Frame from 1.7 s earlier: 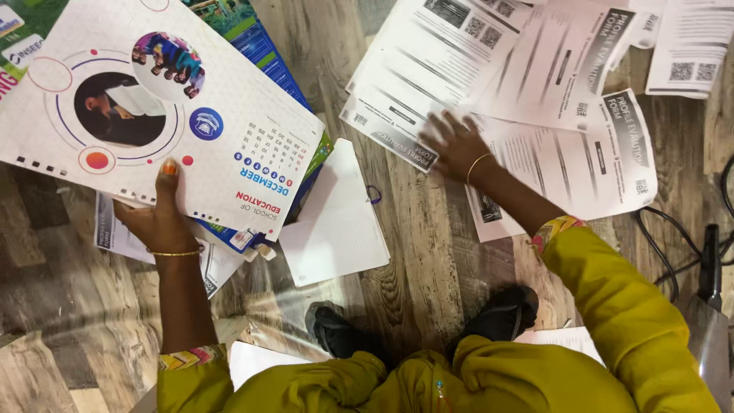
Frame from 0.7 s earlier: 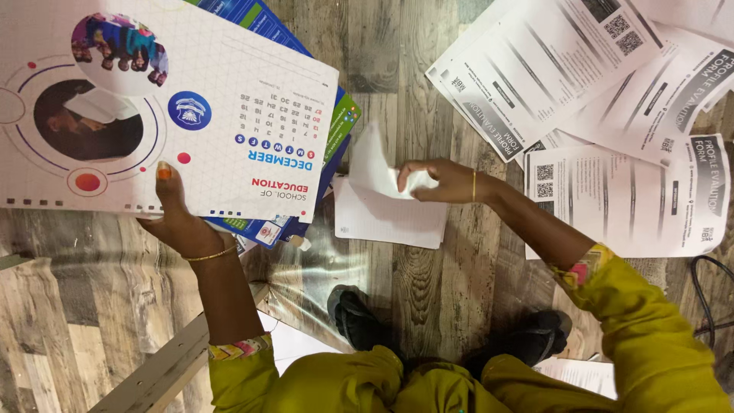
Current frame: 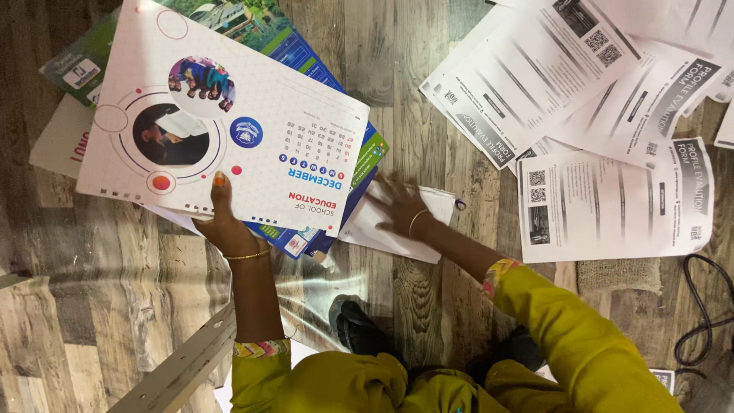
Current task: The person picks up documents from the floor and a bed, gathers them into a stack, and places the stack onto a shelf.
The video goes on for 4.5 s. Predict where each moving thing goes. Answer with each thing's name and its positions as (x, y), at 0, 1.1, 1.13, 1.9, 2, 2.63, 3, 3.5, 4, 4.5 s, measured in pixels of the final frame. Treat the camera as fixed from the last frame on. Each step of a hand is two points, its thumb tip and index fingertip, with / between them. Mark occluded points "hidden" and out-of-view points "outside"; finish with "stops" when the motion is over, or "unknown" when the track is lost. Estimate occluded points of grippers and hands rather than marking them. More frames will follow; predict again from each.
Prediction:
white December calendar page: (224, 126) (360, 173) (367, 175) (406, 213) (407, 215) (388, 179) (447, 169) hidden hidden hidden
green and blue brochure: (281, 69) (393, 115) (403, 119) (430, 156) (434, 156) (425, 121) (547, 60) hidden hidden hidden
coverless white lined notebook: (399, 220) (514, 164) (520, 157) (389, 193) (390, 194) (389, 180) (457, 147) hidden hidden hidden
purple Just Relax long notebook: (63, 138) (253, 146) (262, 145) (332, 159) (329, 160) (312, 121) (340, 3) outside hidden hidden
blue Noida University diary cover: (350, 206) (416, 260) (423, 263) hidden hidden hidden hidden hidden hidden hidden
left hand: (222, 179)/(204, 168) (328, 199)/(322, 185) (337, 199)/(332, 186) (330, 199)/(357, 201) (354, 198)/(361, 197) (383, 203)/(372, 190) (436, 190)/(407, 146) unknown
right hand: (379, 231)/(367, 193) (507, 164)/(527, 144) (518, 156)/(539, 132) (428, 189)/(448, 153) (431, 186)/(457, 153) (420, 171)/(454, 116) (492, 166)/(524, 115) unknown

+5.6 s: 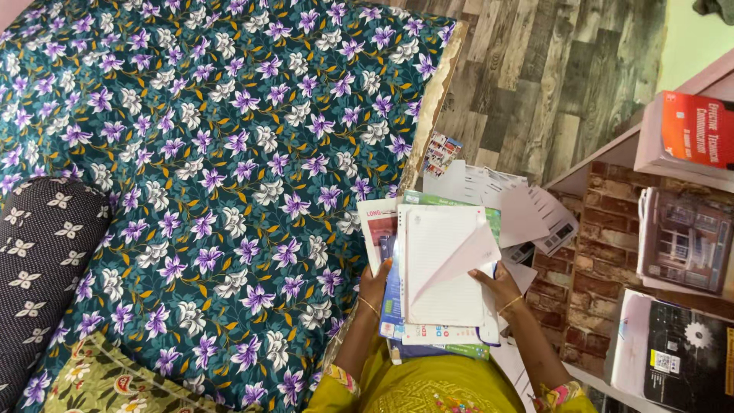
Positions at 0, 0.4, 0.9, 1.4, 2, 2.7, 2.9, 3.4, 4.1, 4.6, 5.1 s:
white December calendar page: (444, 281) (397, 224) (518, 141) outside outside outside outside stops
green and blue brochure: (442, 270) (397, 199) (529, 106) outside outside outside outside outside outside hidden hidden
coverless white lined notebook: (447, 266) (399, 213) (516, 148) outside outside outside outside stops
purple Just Relax long notebook: (380, 232) (335, 188) (486, 68) outside outside outside outside outside (627, 195) (709, 237) (718, 240)
blue Noida University diary cover: (424, 350) (397, 286) (459, 214) outside outside hidden hidden hidden outside stops
left hand: (389, 260)/(392, 260) (360, 221)/(357, 218) (450, 127)/(461, 138) outside outside outside outside outside (591, 155)/(634, 152) (688, 209)/(730, 187) (624, 224)/(680, 225)
right hand: (472, 269)/(484, 256) (423, 215)/(428, 204) (554, 153)/(589, 164) outside outside outside outside outside (623, 246)/(631, 255) (698, 280)/(715, 300) (638, 253)/(669, 264)

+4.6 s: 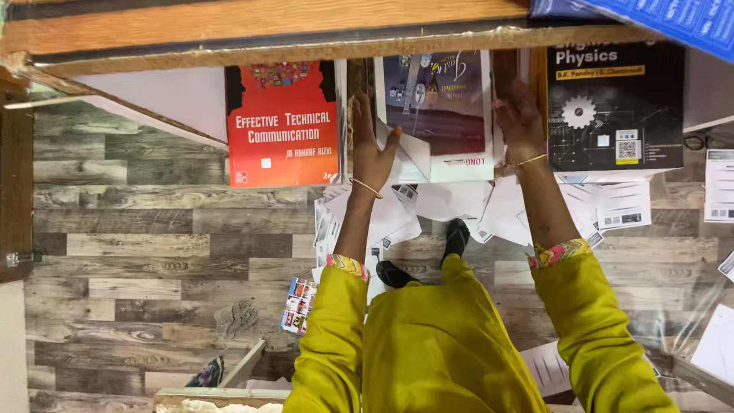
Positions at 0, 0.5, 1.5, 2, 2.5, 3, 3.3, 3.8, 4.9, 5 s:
purple Just Relax long notebook: (434, 103) (434, 91) (431, 101) (514, 146) stops
blue Noida University diary cover: outside outside outside outside outside outside outside (539, 243) hidden hidden
left hand: (397, 128)/(361, 93) (428, 187)/(425, 137) (393, 176)/(395, 145) (497, 282)/(465, 234) (678, 49)/(618, 16) outside outside (210, 194)/(247, 147) outside outside
right hand: (494, 106)/(509, 80) (457, 161)/(468, 129) (452, 167)/(474, 131) outside outside outside outside outside unknown

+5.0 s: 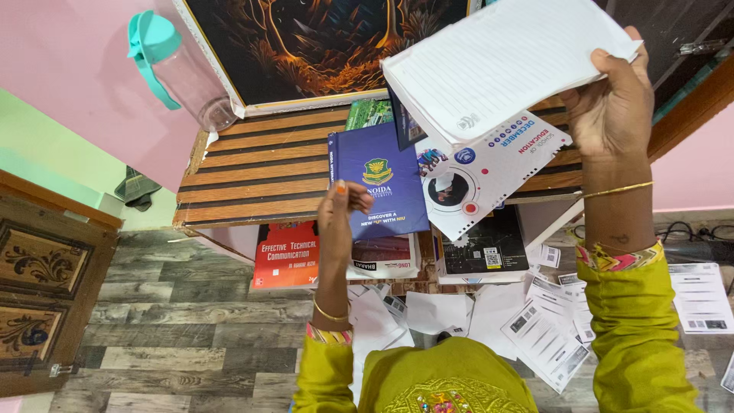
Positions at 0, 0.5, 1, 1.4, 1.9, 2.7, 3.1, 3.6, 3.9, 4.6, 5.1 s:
coverless white lined notebook: (505, 67) (504, 208) (530, 250) (548, 277) (542, 291) (527, 201) (484, 192) (382, 167) (366, 174) (361, 229) (364, 275)
blue Noida University diary cover: (377, 181) (377, 181) (377, 181) (377, 181) (377, 181) (375, 179) (372, 166) (306, 164) (279, 164) (346, 169) (321, 199)
left hand: (342, 183)/(366, 190) (366, 201)/(402, 185) (470, 312)/(479, 259) (505, 388)/(488, 273) (470, 342)/(433, 268) (402, 237)/(400, 197) (398, 221)/(393, 193) (287, 229)/(305, 222) (261, 233)/(256, 221) (301, 205)/(293, 192) (304, 232)/(309, 221)
right hand: (598, 52)/(617, 20) (571, 180)/(563, 147) (580, 216)/(564, 185) (587, 249)/(561, 230) (610, 253)/(617, 199) (541, 229)/(537, 216) (515, 201)/(514, 183) (404, 170)/(412, 145) (386, 180)/(403, 149) (374, 179)/(385, 144) (359, 214)/(361, 160)

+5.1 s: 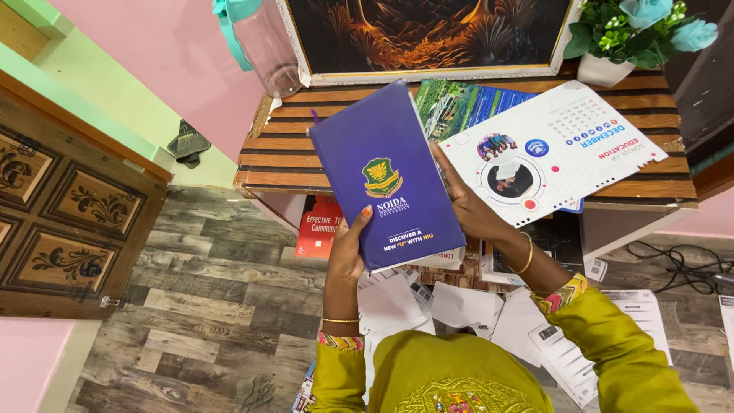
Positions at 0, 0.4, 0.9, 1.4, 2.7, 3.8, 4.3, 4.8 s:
coverless white lined notebook: (419, 262) (429, 322) hidden hidden hidden hidden hidden hidden
blue Noida University diary cover: (388, 178) (388, 258) (424, 341) (426, 297) (417, 212) (417, 229) (418, 223) (423, 221)
left hand: (364, 209)/(367, 199) (379, 279)/(379, 267) (414, 370)/(403, 347) (411, 312)/(401, 291) (414, 275)/(403, 230) (415, 264)/(407, 232) (409, 260)/(409, 233) (411, 272)/(404, 234)
right hand: (427, 198)/(437, 143) (445, 238)/(440, 213) (454, 342)/(456, 315) (455, 316)/(462, 296) (423, 275)/(437, 235) stops

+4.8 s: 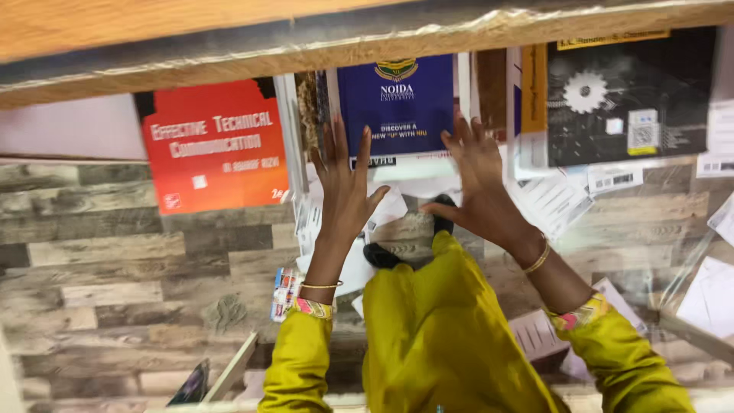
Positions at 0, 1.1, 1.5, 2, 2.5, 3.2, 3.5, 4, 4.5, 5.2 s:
white December calendar page: hidden hidden (563, 33) (430, 118) (358, 99) (366, 252) (348, 275) (398, 260) (399, 300) (413, 237)
green and blue brochure: hidden hidden outside (404, 131) (436, 140) (377, 318) (347, 338) (408, 312) (407, 333) (417, 265)
blue Noida University diary cover: (397, 92) (397, 92) (397, 92) (397, 92) (397, 92) (397, 92) (397, 92) (397, 92) (397, 92) (408, 80)

